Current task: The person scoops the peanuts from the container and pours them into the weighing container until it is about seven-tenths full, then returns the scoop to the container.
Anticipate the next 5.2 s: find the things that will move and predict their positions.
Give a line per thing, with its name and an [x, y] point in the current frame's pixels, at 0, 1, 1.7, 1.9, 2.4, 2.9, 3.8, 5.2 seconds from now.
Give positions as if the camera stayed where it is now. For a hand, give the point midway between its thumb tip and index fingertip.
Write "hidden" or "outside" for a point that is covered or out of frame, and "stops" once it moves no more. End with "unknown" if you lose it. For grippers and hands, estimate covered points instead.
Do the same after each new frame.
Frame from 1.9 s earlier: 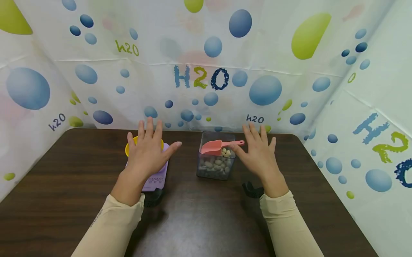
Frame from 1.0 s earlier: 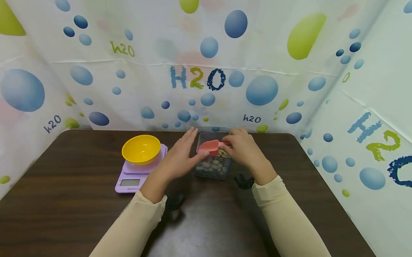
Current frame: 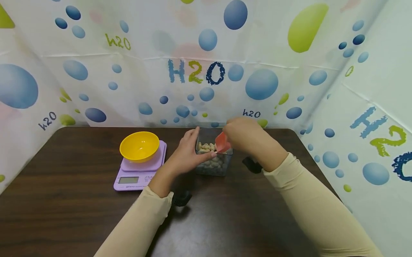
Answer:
pink plastic scoop: [222, 142] [222, 145] [217, 144] [216, 142] [219, 137] [220, 138] [213, 141] [215, 137]
right hand: [223, 140] [224, 145] [219, 144] [216, 143] [219, 138] [220, 138] [213, 142] [217, 137]

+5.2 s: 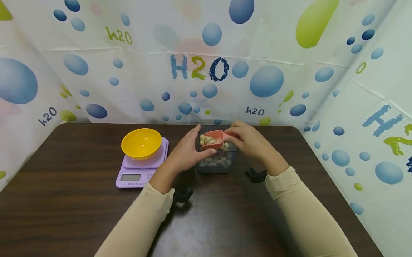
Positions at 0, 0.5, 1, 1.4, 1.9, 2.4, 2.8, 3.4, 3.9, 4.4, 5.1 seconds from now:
pink plastic scoop: [216, 138] [225, 136] [225, 135] [225, 132] [203, 125] [164, 128] [154, 134] [152, 137] [150, 137] [152, 135] [199, 121]
scoopful of peanuts in shells: [209, 141] [218, 137] [218, 137] [217, 132] [196, 125] [159, 130] [152, 136] [151, 140] [142, 145] [144, 148] [144, 148]
right hand: [219, 139] [229, 137] [230, 137] [229, 132] [207, 125] [169, 130] [158, 135] [153, 138] [152, 137] [155, 134] [204, 123]

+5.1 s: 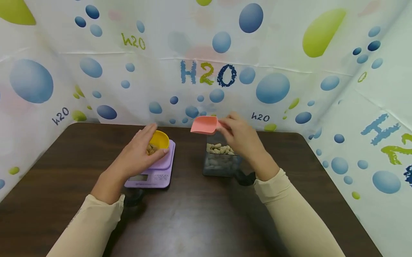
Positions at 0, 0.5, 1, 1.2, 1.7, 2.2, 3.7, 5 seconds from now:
pink plastic scoop: [207, 125] [232, 134] [229, 144] [227, 145] [228, 143] [220, 145] [221, 141] [230, 134]
scoopful of peanuts in shells: hidden hidden hidden hidden hidden hidden [213, 141] [221, 134]
left hand: [159, 136] [199, 137] [206, 140] stops
right hand: [212, 127] [236, 135] [231, 145] [229, 146] [229, 143] [220, 147] [223, 141] [234, 134]

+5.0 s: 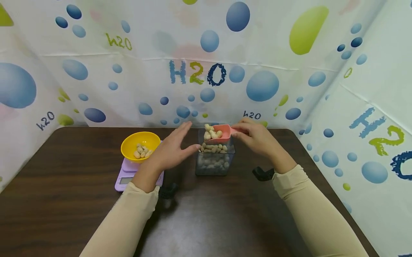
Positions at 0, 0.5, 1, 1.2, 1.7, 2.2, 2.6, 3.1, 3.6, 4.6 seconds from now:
pink plastic scoop: [221, 133] [194, 128] [162, 132] [157, 135] [152, 139] [151, 141] [151, 140] [156, 136] [172, 132] [222, 136]
scoopful of peanuts in shells: [212, 133] [185, 128] [152, 133] [146, 136] [143, 141] [143, 145] [141, 148] stops
left hand: [191, 134] [147, 134] [126, 144] stops
right hand: [225, 132] [200, 127] [167, 131] [161, 134] [155, 139] [153, 141] [154, 139] [158, 134] [177, 134] [228, 139]

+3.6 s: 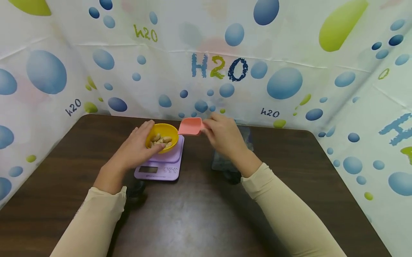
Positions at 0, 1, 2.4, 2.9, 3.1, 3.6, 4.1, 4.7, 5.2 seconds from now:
pink plastic scoop: [192, 126] [242, 133] [230, 143] [229, 144] [229, 143] [242, 141] [238, 145] [230, 143] [233, 139]
left hand: [156, 133] [206, 135] [217, 136] stops
right hand: [197, 128] [248, 137] [232, 144] [231, 145] [230, 143] [244, 138] [240, 141] [231, 143] [233, 139]

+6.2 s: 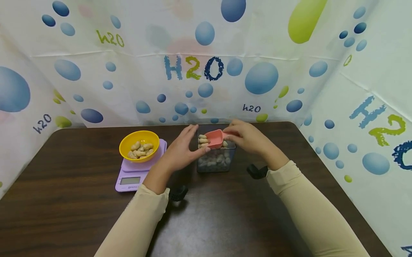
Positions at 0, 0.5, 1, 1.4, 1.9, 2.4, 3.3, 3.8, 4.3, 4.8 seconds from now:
pink plastic scoop: [215, 138] [217, 137] [215, 136] [220, 133] [211, 125] [176, 125] [148, 136] [147, 136] [155, 131] [200, 119]
scoopful of peanuts in shells: [203, 140] [205, 139] [205, 138] [209, 134] [199, 126] [163, 126] [142, 140] [139, 145] [139, 146] hidden
right hand: [217, 137] [221, 136] [219, 135] [225, 132] [216, 124] [181, 124] [151, 136] [151, 135] [158, 131] [205, 121]

